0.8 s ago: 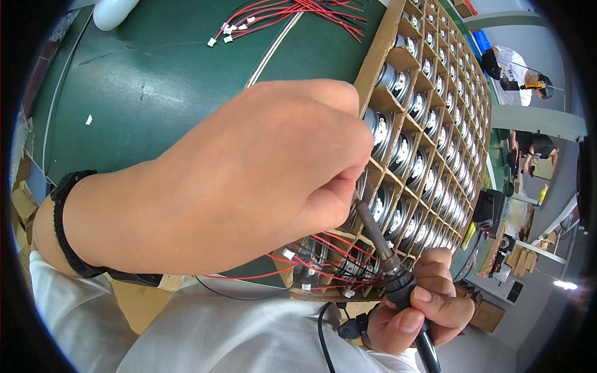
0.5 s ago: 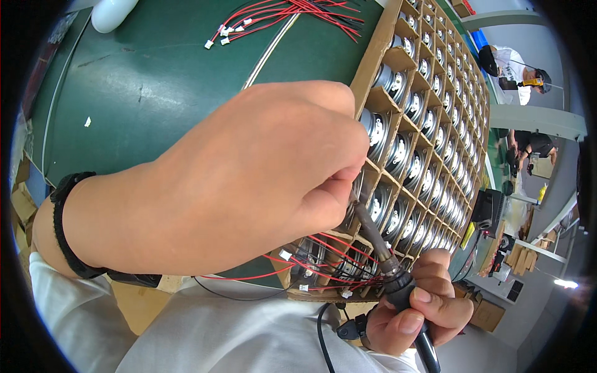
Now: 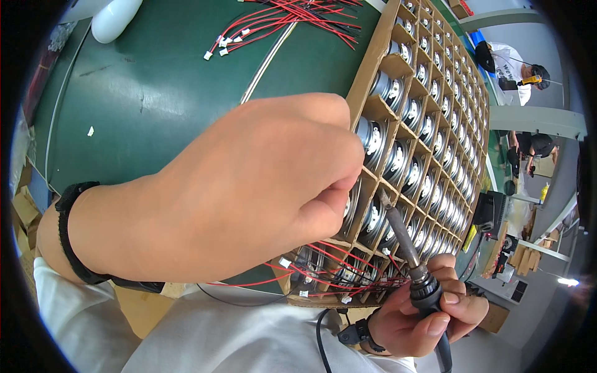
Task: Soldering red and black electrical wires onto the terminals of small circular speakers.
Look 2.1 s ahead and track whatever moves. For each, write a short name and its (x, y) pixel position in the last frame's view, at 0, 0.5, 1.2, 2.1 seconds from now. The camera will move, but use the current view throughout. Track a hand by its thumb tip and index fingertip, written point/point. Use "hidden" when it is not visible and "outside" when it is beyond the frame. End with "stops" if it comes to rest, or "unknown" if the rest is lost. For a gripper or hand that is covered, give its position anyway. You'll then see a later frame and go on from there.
soldering iron with black handle: (422, 282) (428, 278) (440, 275) (412, 296)
left hand: (315, 193)/(323, 188) (315, 192)/(324, 187) (317, 181)/(325, 173) (329, 206)/(348, 206)
right hand: (442, 321)/(449, 300) (447, 316)/(456, 295) (459, 306)/(464, 288) (442, 327)/(447, 309)

